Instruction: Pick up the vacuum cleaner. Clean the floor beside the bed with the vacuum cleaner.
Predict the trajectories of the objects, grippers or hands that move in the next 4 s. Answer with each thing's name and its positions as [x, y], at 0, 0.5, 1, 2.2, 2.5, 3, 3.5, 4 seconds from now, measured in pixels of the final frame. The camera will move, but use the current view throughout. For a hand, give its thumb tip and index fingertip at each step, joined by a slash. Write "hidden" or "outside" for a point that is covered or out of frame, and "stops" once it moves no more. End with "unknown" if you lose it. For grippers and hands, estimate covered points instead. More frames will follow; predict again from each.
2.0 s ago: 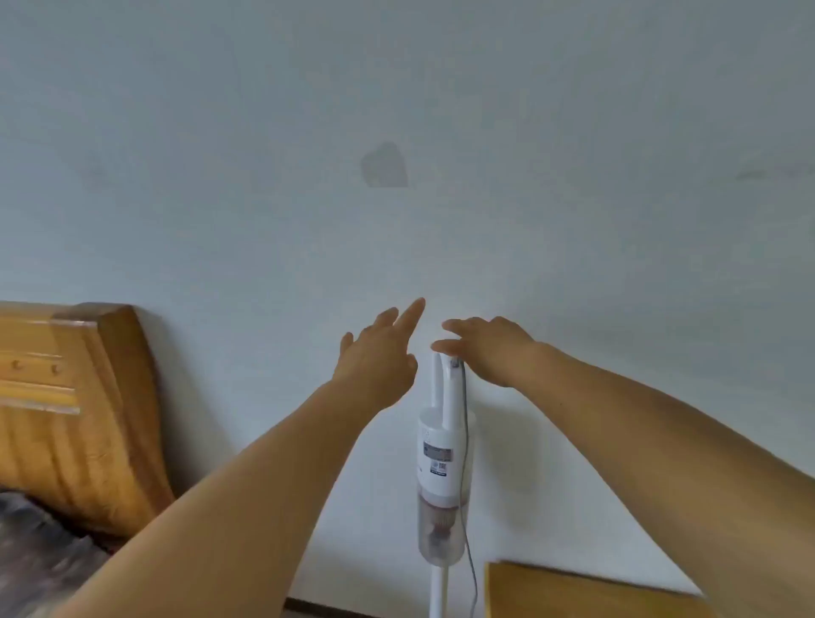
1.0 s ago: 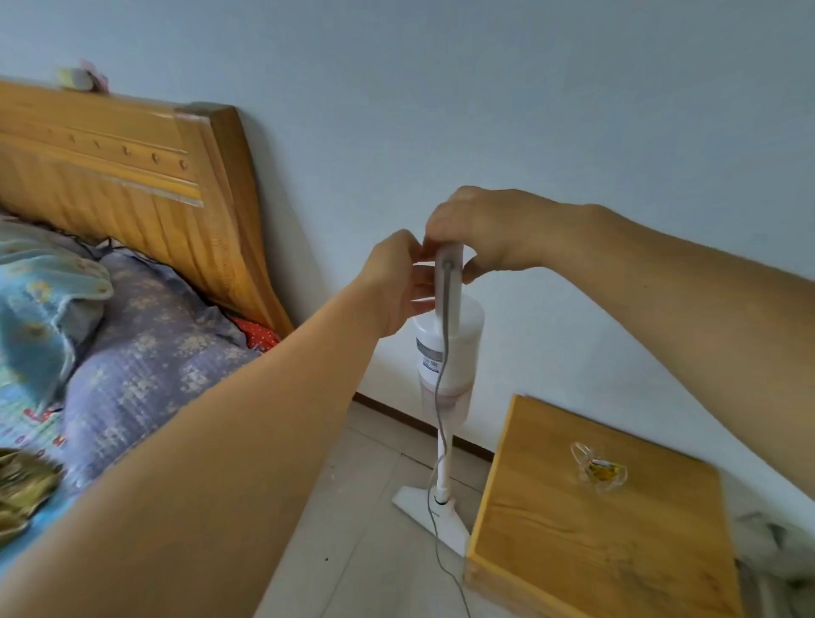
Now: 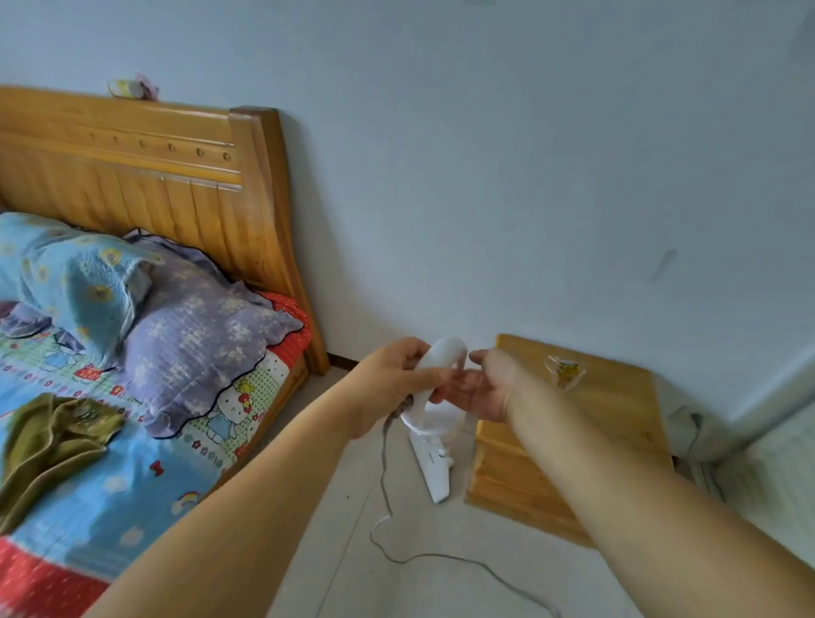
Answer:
white stick vacuum cleaner: [434, 410] [472, 518] [482, 590] [445, 581] [451, 567] [460, 576] [426, 521] [391, 535]
grey power cord: [388, 542] [388, 542] [388, 542] outside outside outside outside outside
left hand: [448, 375]/[442, 370] [540, 598]/[528, 609] outside outside outside outside [309, 615]/[333, 608] [297, 609]/[319, 601]
right hand: [467, 358]/[442, 372] [482, 514]/[461, 532] [508, 597]/[489, 617] [486, 617]/outside outside outside [467, 559]/[459, 570] [439, 580]/[433, 587]

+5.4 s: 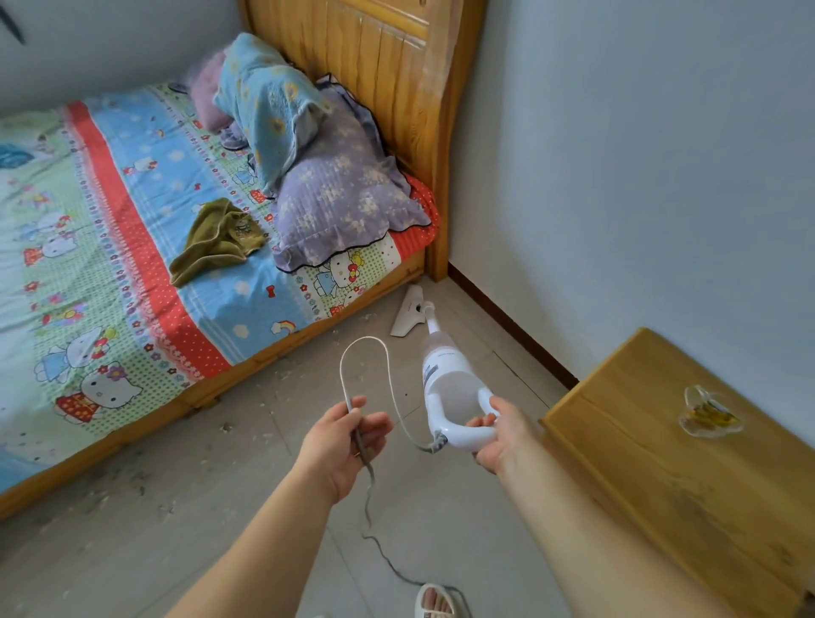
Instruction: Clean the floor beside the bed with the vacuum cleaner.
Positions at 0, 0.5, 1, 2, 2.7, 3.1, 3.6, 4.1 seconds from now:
white stick vacuum cleaner: [446, 367] [441, 361] [414, 363] [480, 372] [480, 363] [466, 372] [489, 388] [507, 437]
grey power cord: [362, 452] [349, 473] [316, 468] [436, 551] [451, 542] [450, 536] [418, 558] [430, 575]
left hand: [357, 412]/[369, 400] [337, 416]/[351, 406] [302, 429]/[314, 425] [396, 508]/[409, 497] [404, 500]/[417, 488] [403, 493]/[416, 481] [375, 505]/[390, 497] [385, 516]/[403, 511]
right hand: [482, 398]/[481, 406] [477, 388]/[476, 396] [454, 393]/[454, 400] [527, 382]/[533, 386] [522, 373]/[523, 377] [511, 383]/[510, 387] [546, 393]/[557, 403] [566, 453]/[577, 467]

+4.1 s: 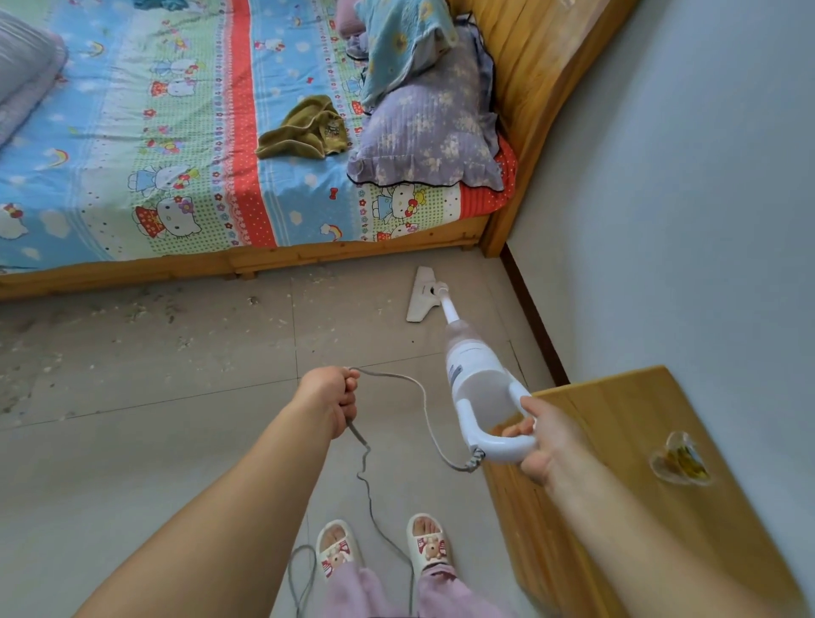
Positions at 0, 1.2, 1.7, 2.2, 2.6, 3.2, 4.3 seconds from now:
white stick vacuum cleaner: [471, 364] [365, 355] [353, 330] [335, 330] [301, 321] [272, 339] [288, 345]
grey power cord: [357, 433] [284, 455] [278, 451] [271, 443] [252, 448] [221, 472] [265, 500]
left hand: [342, 377]/[357, 376] [269, 404]/[278, 396] [262, 401]/[271, 393] [253, 397]/[263, 388] [231, 403]/[240, 392] [203, 424]/[212, 415] [244, 454]/[252, 444]
right hand: [516, 400]/[518, 411] [411, 390]/[410, 394] [397, 357]/[398, 363] [378, 371]/[377, 378] [335, 364]/[326, 372] [274, 413]/[283, 412] [308, 423]/[307, 415]

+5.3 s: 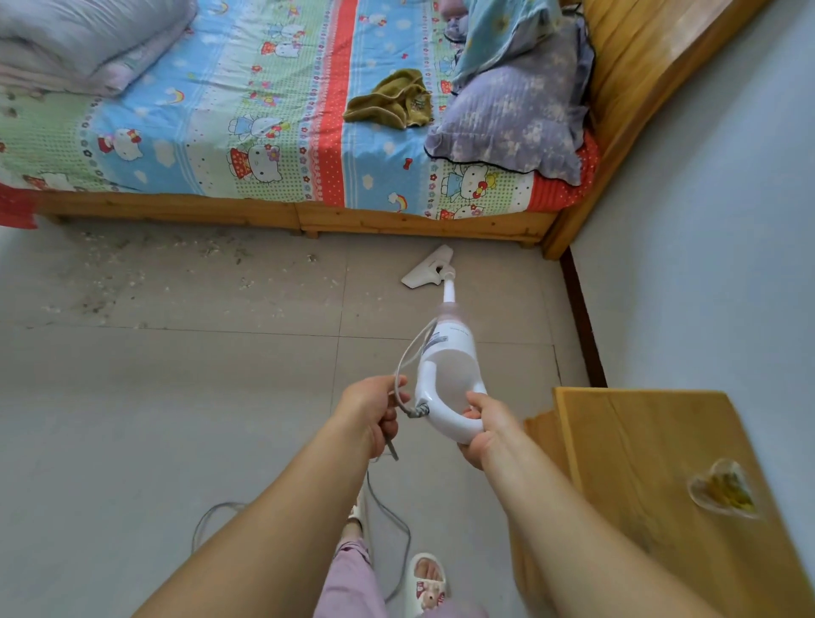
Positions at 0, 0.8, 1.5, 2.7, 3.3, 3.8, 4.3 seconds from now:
white stick vacuum cleaner: [448, 344] [572, 461] [561, 491] [560, 468] [551, 491] [519, 445] [515, 463]
grey power cord: [390, 446] [501, 558] [471, 582] [468, 549] [444, 559] [441, 534] [403, 537]
left hand: [397, 388]/[408, 388] [545, 487]/[533, 511] [534, 544]/[509, 556] [524, 514]/[522, 534] [529, 528]/[503, 540] [488, 472]/[485, 494] [487, 509]/[473, 520]
right hand: [462, 397]/[471, 403] [575, 517]/[580, 530] [571, 553]/[563, 571] [545, 555]/[559, 552] [526, 580]/[516, 543] [503, 526]/[492, 499] [485, 553]/[488, 539]

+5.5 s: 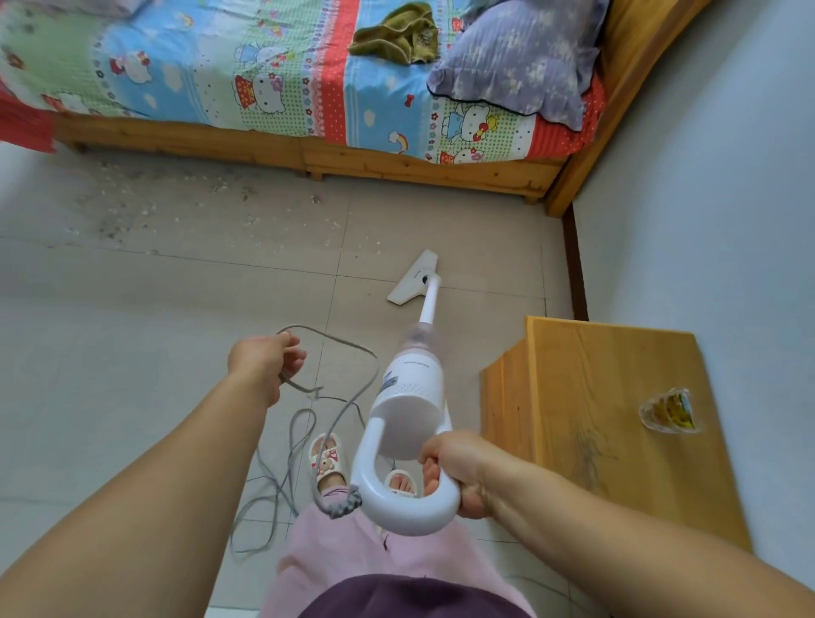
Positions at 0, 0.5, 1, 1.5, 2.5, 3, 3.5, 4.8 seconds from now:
white stick vacuum cleaner: [413, 378] [404, 383] [354, 348] [344, 307] [290, 262] [321, 200] [356, 151] [347, 194]
grey power cord: [303, 387] [285, 402] [264, 385] [241, 361] [174, 291] [225, 277] [279, 235] [228, 295]
left hand: [286, 335]/[295, 343] [248, 348]/[269, 350] [224, 338]/[244, 333] [216, 327]/[237, 322] [145, 257]/[163, 251] [171, 227]/[194, 220] [237, 206]/[250, 192] [154, 224]/[171, 220]
right hand: [431, 466]/[419, 457] [426, 472]/[415, 467] [357, 431]/[372, 425] [358, 373]/[356, 366] [317, 317]/[305, 313] [350, 248]/[345, 241] [371, 203]/[383, 191] [379, 223]/[380, 233]

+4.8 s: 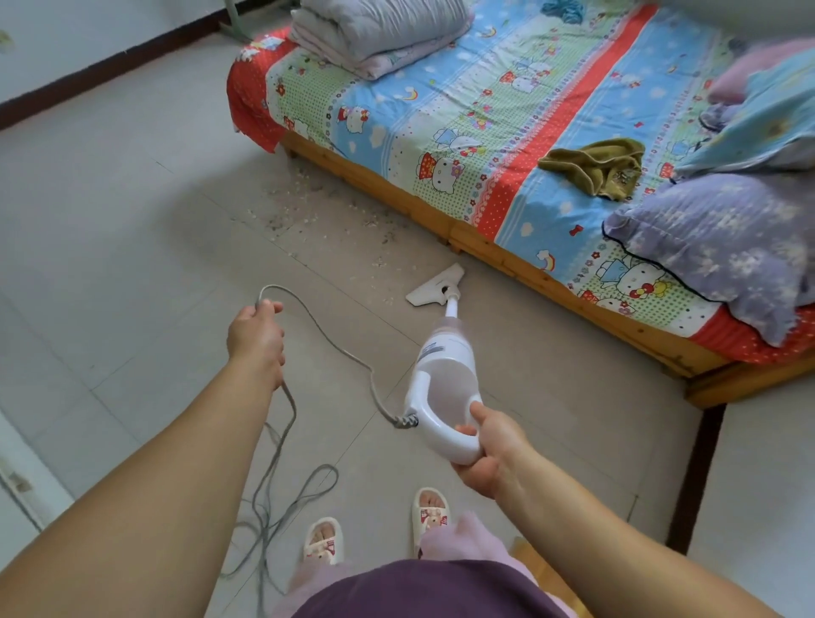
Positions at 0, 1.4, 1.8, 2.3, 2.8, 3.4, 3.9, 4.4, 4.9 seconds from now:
white stick vacuum cleaner: [446, 357] [341, 303] [357, 310] [344, 315] [362, 325] [360, 330] [365, 308] [384, 292] [409, 281]
grey power cord: [288, 398] [211, 373] [242, 358] [271, 382] [299, 405] [268, 400] [259, 378] [260, 377] [271, 348]
left hand: [265, 308]/[281, 308] [198, 315]/[212, 311] [228, 309]/[244, 304] [297, 311]/[297, 328] [343, 350]/[325, 356] [315, 326]/[309, 351] [262, 325]/[272, 330] [261, 320]/[273, 319] [261, 304]/[273, 299]
right hand: [463, 403]/[457, 418] [329, 345]/[336, 340] [338, 370]/[346, 364] [324, 382]/[333, 373] [358, 386]/[357, 385] [336, 390]/[345, 392] [364, 370]/[362, 367] [391, 349]/[387, 349] [417, 347]/[420, 351]

